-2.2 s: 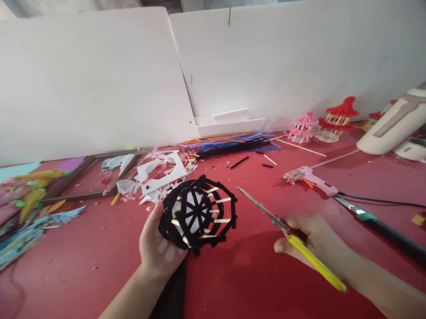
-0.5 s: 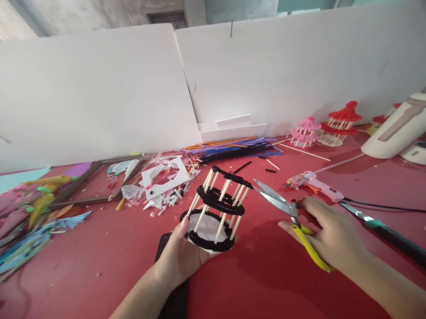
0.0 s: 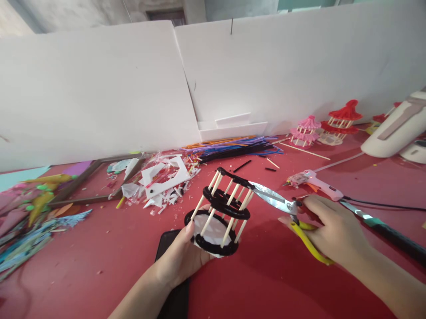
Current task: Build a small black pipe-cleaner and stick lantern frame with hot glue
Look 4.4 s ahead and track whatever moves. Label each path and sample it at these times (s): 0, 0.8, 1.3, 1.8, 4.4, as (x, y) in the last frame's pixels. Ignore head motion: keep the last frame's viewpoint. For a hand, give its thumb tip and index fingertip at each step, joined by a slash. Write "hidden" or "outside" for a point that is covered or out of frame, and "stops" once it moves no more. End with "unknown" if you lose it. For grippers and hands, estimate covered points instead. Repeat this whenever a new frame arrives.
black pipe-cleaner and stick lantern frame: (220, 213) (227, 224) (233, 232) (232, 232) (216, 205)
scissors with yellow and red handles: (294, 214) (300, 215) (304, 220) (302, 217) (297, 212)
left hand: (192, 220)/(222, 215) (193, 215)/(228, 220) (197, 216)/(237, 220) (197, 215)/(236, 219) (192, 224)/(202, 201)
right hand: (287, 215)/(304, 217) (289, 218)/(308, 215) (298, 217)/(311, 215) (296, 215)/(319, 223) (289, 213)/(306, 208)

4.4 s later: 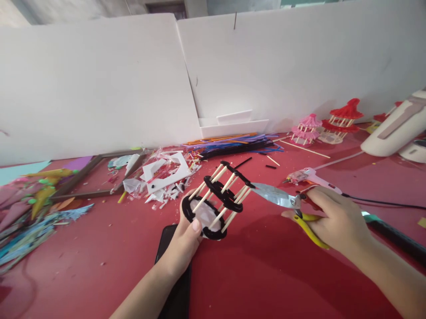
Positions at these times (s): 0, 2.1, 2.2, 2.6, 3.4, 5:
black pipe-cleaner and stick lantern frame: (217, 200) (206, 226) (204, 226) (208, 208) (212, 201) (238, 257)
scissors with yellow and red handles: (296, 207) (297, 213) (296, 216) (288, 217) (283, 215) (291, 231)
left hand: (193, 218)/(202, 197) (180, 205)/(187, 183) (181, 205)/(188, 186) (189, 203)/(211, 202) (196, 232)/(215, 206) (230, 308)/(241, 258)
right hand: (288, 209)/(305, 204) (284, 217)/(309, 219) (282, 220)/(305, 220) (277, 221)/(296, 218) (271, 220)/(288, 219) (279, 228)/(305, 238)

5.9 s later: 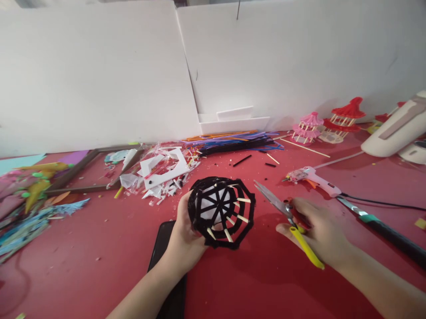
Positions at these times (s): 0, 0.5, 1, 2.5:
black pipe-cleaner and stick lantern frame: (220, 212) hidden hidden (212, 202)
scissors with yellow and red handles: (290, 219) (292, 230) (293, 234) (288, 219)
right hand: (276, 222)/(300, 226) (271, 236)/(298, 234) (272, 241)/(299, 238) (280, 226)/(301, 222)

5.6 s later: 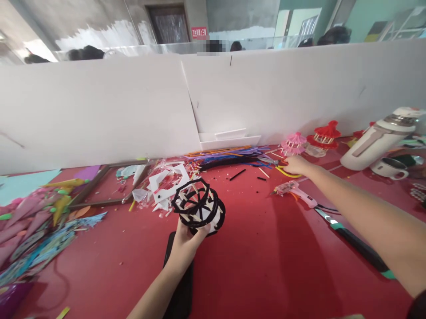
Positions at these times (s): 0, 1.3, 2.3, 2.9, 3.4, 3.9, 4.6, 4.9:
black pipe-cleaner and stick lantern frame: (199, 207) (314, 185) (318, 182) (236, 217) (236, 217) (236, 217) (239, 216) (233, 202)
left hand: (207, 220)/(198, 207) (263, 235)/(260, 210) (235, 189)/(226, 175) (201, 192)/(201, 184) (209, 213)/(213, 204) (211, 176)/(212, 174) (242, 245)/(225, 201) (236, 223)/(221, 189)
right hand: (277, 154)/(278, 149) (308, 208)/(314, 206) (310, 205)/(315, 199) (254, 240)/(241, 208) (232, 174)/(234, 169) (230, 171)/(229, 164) (240, 166)/(240, 160) (239, 167)/(238, 162)

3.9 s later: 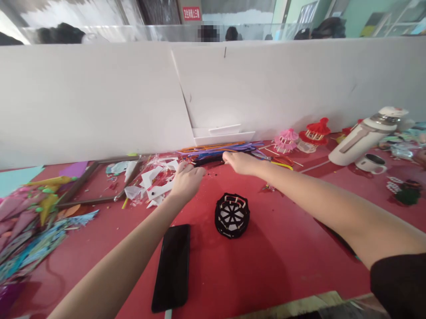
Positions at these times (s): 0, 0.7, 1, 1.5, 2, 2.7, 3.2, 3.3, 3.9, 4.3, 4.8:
black pipe-cleaner and stick lantern frame: (232, 214) (232, 213) (227, 198) (222, 177) stops
scissors with yellow and red handles: (280, 161) (280, 161) (280, 161) (280, 161) (280, 161) (280, 161) (280, 161) (280, 161) (273, 162) (298, 161) (274, 223)
long black pipe cleaner: hidden hidden hidden hidden (214, 117) (226, 242) (206, 275) (209, 273) (213, 267) (205, 271) (193, 246)
short black pipe cleaner piece: hidden hidden hidden hidden (242, 130) (260, 230) (248, 220) (246, 218) (233, 207) (230, 209) (229, 205)
left hand: (205, 173)/(206, 171) (236, 237)/(219, 198) (229, 218)/(215, 186) (217, 191)/(211, 174) (200, 191)/(200, 176) (216, 249)/(217, 264) (246, 222)/(242, 235) (246, 223)/(244, 235) (236, 217)/(236, 221) (233, 215)/(235, 219) (225, 210)/(224, 214)
right hand: (224, 168)/(224, 161) (234, 162)/(234, 156) (233, 163)/(232, 157) (232, 155)/(232, 150) (236, 126)/(235, 127) (250, 227)/(247, 230) (243, 226)/(232, 219) (245, 229)/(231, 216) (276, 166)/(278, 161) (298, 162)/(309, 162) (291, 232)/(286, 225)

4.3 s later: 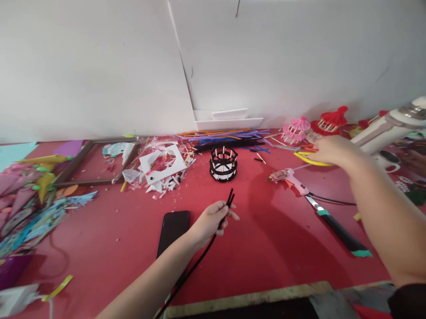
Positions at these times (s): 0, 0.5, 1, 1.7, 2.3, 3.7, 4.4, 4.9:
scissors with yellow and red handles: (306, 154) (272, 215) (268, 218) stops
long black pipe cleaner: (202, 257) (190, 234) (196, 215) (199, 166) (195, 204) (204, 249) (203, 246) (203, 222)
short black pipe cleaner piece: (230, 201) (229, 198) (244, 191) (242, 176) (240, 166) (234, 199) stops
left hand: (232, 205)/(233, 208) (224, 200)/(223, 204) (235, 195)/(237, 197) (207, 166)/(204, 169) (213, 186)/(206, 188) (236, 205)/(236, 202) (240, 202)/(235, 196) (227, 211)/(231, 208)
right hand: (304, 154)/(316, 156) (288, 223)/(283, 217) (254, 184)/(254, 191) (235, 148)/(236, 152) (245, 161)/(247, 167) (237, 195)/(232, 189) (240, 191)/(240, 195) (247, 187)/(248, 194)

